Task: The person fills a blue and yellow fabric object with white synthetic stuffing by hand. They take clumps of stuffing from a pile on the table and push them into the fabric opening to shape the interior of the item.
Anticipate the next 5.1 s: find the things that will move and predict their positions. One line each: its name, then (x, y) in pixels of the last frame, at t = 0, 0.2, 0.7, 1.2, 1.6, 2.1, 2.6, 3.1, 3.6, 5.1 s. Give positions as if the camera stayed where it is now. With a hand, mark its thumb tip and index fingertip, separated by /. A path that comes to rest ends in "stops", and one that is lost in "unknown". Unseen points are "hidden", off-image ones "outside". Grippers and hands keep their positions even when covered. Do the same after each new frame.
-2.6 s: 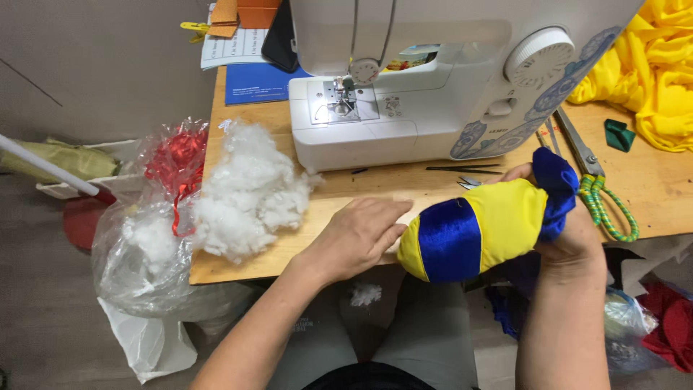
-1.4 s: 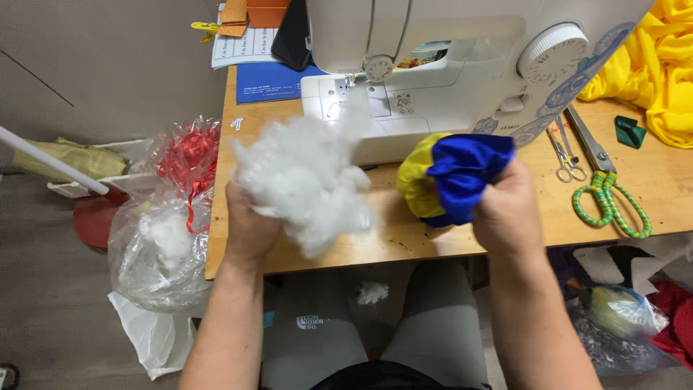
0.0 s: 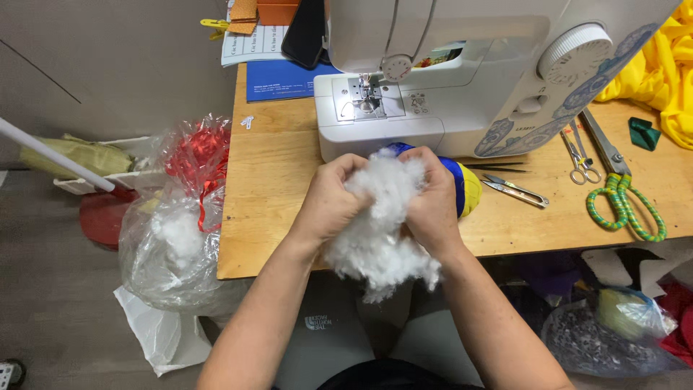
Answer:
large white stuffing clump: (382, 227) (381, 228) (392, 223) (388, 223) (391, 224) (384, 222) (386, 232) (381, 247) (363, 249) (399, 220)
left hand: (374, 199)/(377, 171) (386, 196)/(374, 178) (385, 185)/(384, 184) (388, 190)/(377, 181) (401, 173)/(384, 172) (396, 176)/(386, 141) (390, 173)/(392, 181) (370, 171)/(378, 162) (365, 264)/(346, 169) (402, 179)/(383, 176)
right hand: (383, 190)/(395, 165) (389, 197)/(394, 166) (400, 182)/(394, 174) (401, 182)/(402, 182) (398, 177)/(397, 175) (399, 176)/(401, 179) (407, 177)/(406, 174) (386, 185)/(390, 186) (376, 195)/(380, 188) (407, 173)/(394, 167)

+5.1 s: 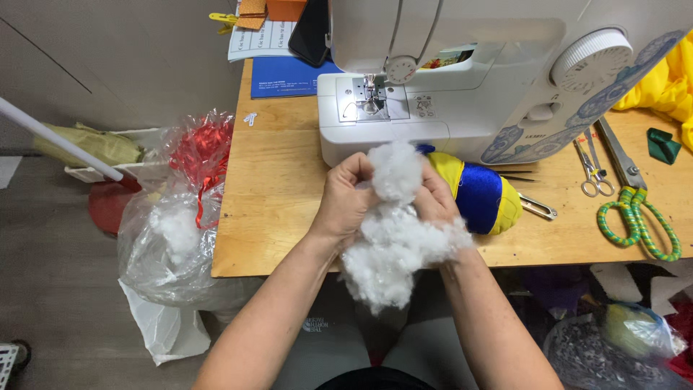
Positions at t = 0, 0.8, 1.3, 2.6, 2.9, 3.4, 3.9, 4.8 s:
large white stuffing clump: (395, 227) (396, 226) (394, 237) (364, 214) (370, 216) (375, 232) (370, 205) (377, 213)
small white stuffing clump: hidden hidden hidden (323, 302) (296, 341) (273, 331) (375, 294) (290, 166)
left hand: (400, 186)/(380, 182) (390, 179)/(377, 158) (396, 190)/(396, 171) (291, 265)/(270, 255) (300, 251)/(272, 219) (275, 334)/(284, 324) (375, 322)/(353, 275) (384, 280)/(386, 280)
right hand: (406, 180)/(394, 173) (403, 180)/(398, 182) (409, 185)/(399, 180) (402, 172)/(403, 174) (407, 173)/(407, 173) (402, 174)/(403, 175) (401, 174)/(401, 177) (412, 169)/(412, 167)

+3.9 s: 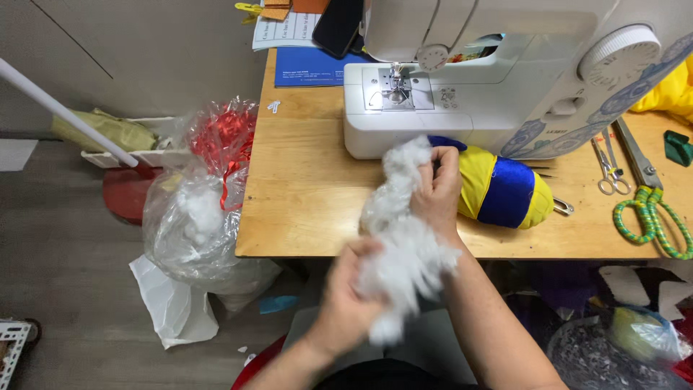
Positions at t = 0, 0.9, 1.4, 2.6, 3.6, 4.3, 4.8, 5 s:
large white stuffing clump: (394, 190) (403, 196) (406, 188) (414, 198) (410, 202) (405, 205) (407, 207) (410, 194)
small white stuffing clump: (401, 271) (318, 148) (323, 138) stops
left hand: (400, 298)/(379, 253) (409, 260)/(410, 260) (330, 153)/(307, 134) (418, 163)/(418, 139) (429, 165)/(419, 152) (420, 168)/(430, 158) (407, 165)/(409, 132) (416, 234)/(411, 130)
right hand: (426, 159)/(426, 163) (438, 155)/(437, 154) (443, 154)/(441, 152) (440, 159)/(441, 162) (434, 165)/(429, 167) (433, 160)/(433, 162) (426, 165)/(429, 168) (439, 158)/(440, 162)

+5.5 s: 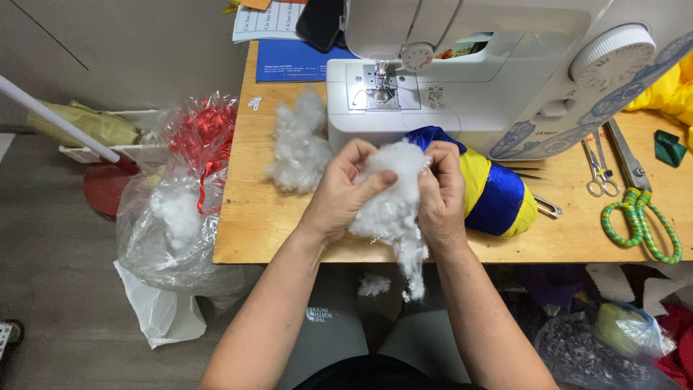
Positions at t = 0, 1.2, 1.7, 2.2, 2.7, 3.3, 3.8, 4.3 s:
large white stuffing clump: (392, 200) (392, 198) (391, 202) (383, 206) (386, 213) (390, 211) (386, 210) (392, 211)
left hand: (396, 174)/(380, 159) (400, 189)/(407, 167) (385, 168)/(391, 150) (377, 197)/(374, 146) (388, 176)/(386, 165) (391, 205)/(401, 172) (396, 169)/(391, 150) (385, 185)/(405, 159)
right hand: (423, 167)/(424, 171) (415, 173)/(420, 173) (400, 181)/(407, 182) (411, 171)/(418, 175) (406, 177)/(410, 181) stops

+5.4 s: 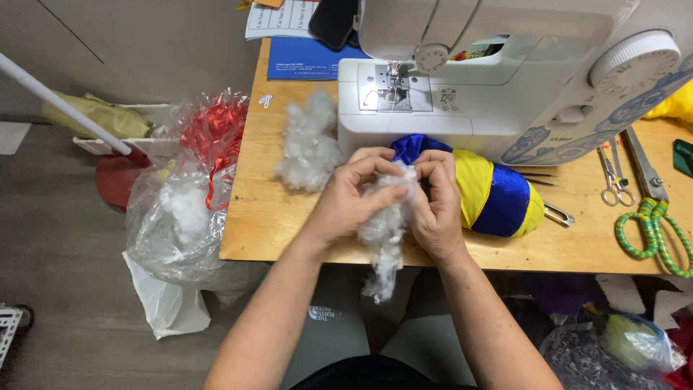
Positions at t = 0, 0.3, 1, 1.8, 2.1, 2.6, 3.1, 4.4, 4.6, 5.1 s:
large white stuffing clump: (387, 214) (386, 217) (394, 211) (394, 201) (394, 199) (389, 207) (399, 209) (398, 197) (395, 193) (390, 191)
left hand: (404, 193)/(401, 172) (388, 186)/(388, 158) (382, 226)/(384, 177) (405, 174)/(392, 159) (387, 181)/(395, 173) (390, 178)/(396, 153) (392, 169)/(407, 178) (391, 215)/(402, 192) (391, 203)/(386, 197) (385, 178)/(378, 154)

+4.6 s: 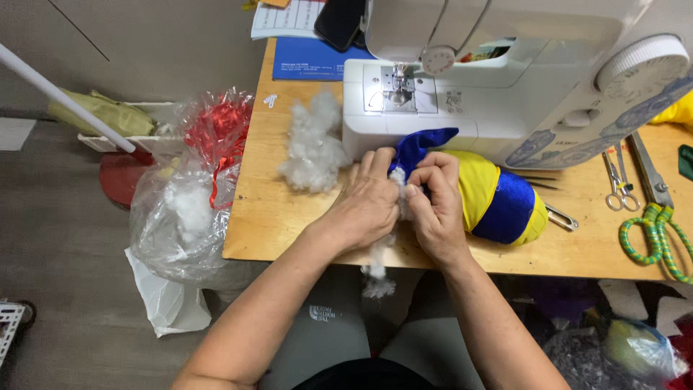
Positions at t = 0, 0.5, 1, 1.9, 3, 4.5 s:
blue and yellow fabric toy: (482, 194) (471, 194) (485, 199) (470, 190) (461, 187) (452, 182)
large white stuffing clump: (398, 195) (394, 193) (407, 190) (392, 189) (391, 239) (408, 213)
left hand: (395, 205)/(389, 199) (388, 180)/(382, 156) (396, 227)/(407, 200) (389, 189)/(401, 162) (403, 186)/(391, 165) (420, 209)/(402, 170)
right hand: (410, 187)/(413, 189) (412, 184)/(413, 190) (424, 177)/(423, 181) (406, 190)/(419, 178) (402, 196)/(414, 184) (426, 194)/(445, 180)

